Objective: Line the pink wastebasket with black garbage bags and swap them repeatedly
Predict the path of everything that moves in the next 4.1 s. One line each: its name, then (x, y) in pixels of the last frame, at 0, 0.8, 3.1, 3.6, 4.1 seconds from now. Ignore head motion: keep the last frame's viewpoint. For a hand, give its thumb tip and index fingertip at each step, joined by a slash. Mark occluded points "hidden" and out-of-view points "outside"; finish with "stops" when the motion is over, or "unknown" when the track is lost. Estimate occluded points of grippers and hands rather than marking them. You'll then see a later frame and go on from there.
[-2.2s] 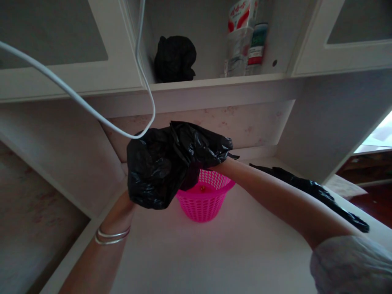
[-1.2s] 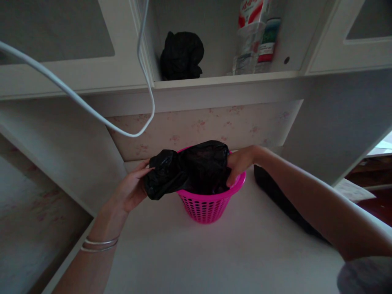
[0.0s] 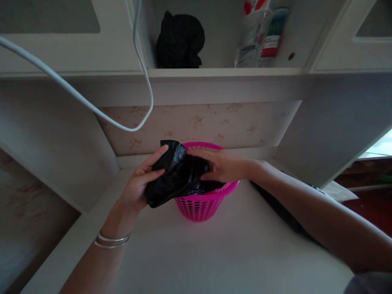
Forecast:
black garbage bag: (181, 175) (196, 177) (197, 180) (196, 178) (188, 183)
pink plastic wastebasket: (201, 198) (201, 198) (201, 198) (201, 198) (193, 191)
left hand: (166, 170)/(165, 148) (152, 187)/(143, 168) (155, 156)/(154, 155) (189, 200)/(187, 202) (175, 228)/(192, 195)
right hand: (204, 175)/(187, 156) (246, 199)/(250, 197) (230, 145)/(229, 145) (220, 202)/(219, 195) unknown

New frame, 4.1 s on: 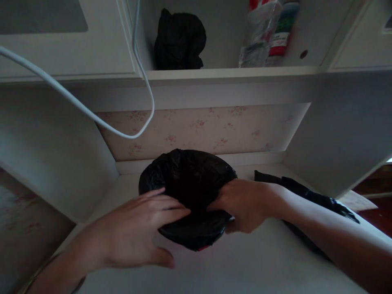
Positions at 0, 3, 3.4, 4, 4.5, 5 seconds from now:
black garbage bag: (189, 194) (185, 208) (185, 210) (189, 216) (190, 216) (183, 200)
pink plastic wastebasket: (192, 216) (185, 226) (185, 228) (189, 223) (190, 223) (184, 227)
left hand: (172, 253)/(193, 212) (156, 251)/(163, 274) (164, 270)/(162, 275) (178, 170)/(178, 155) (168, 174)/(174, 168) (207, 261)/(197, 213)

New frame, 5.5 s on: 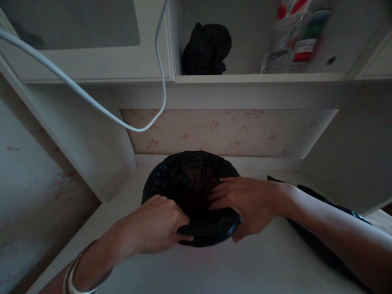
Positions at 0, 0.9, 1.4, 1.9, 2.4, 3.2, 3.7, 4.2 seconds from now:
black garbage bag: (192, 194) (175, 182) (180, 202) (209, 202) (209, 187) (206, 192) (217, 193) (223, 190)
pink plastic wastebasket: (194, 213) (177, 212) (181, 218) (207, 218) (208, 216) (206, 215) (214, 212) (221, 218)
left hand: (187, 235)/(178, 241) (196, 233)/(196, 189) (157, 169)/(161, 170) (176, 187)/(174, 192) (227, 278)/(200, 226) (197, 240)/(189, 229) (174, 191)/(184, 191) (211, 233)/(220, 218)

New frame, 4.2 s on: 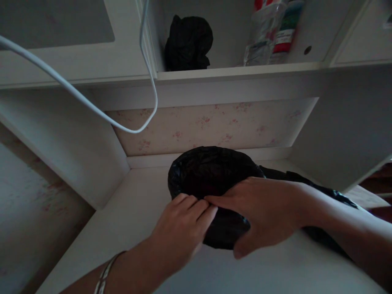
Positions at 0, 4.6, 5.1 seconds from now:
pink plastic wastebasket: (214, 211) (221, 201) (221, 201)

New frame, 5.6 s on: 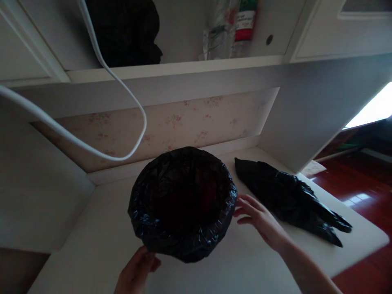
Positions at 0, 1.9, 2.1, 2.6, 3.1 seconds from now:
black garbage bag: (183, 203) (184, 202) (182, 202) (186, 200) (189, 195)
left hand: (155, 252)/(155, 250) (122, 268)/(114, 243) (123, 242)/(120, 226) (136, 212)/(133, 196) (134, 179)/(137, 170)
right hand: (237, 199)/(231, 199) (260, 230)/(262, 186) (255, 222)/(252, 177) (246, 175)/(246, 156) (229, 169)/(225, 167)

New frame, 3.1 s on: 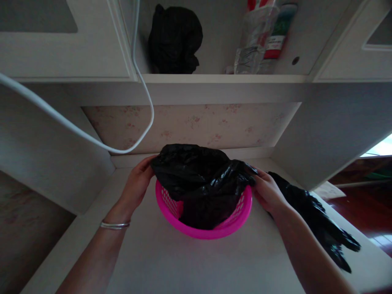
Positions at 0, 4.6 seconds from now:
black garbage bag: (203, 185) (135, 228)
left hand: (161, 162)/(161, 156) (139, 202)/(139, 194)

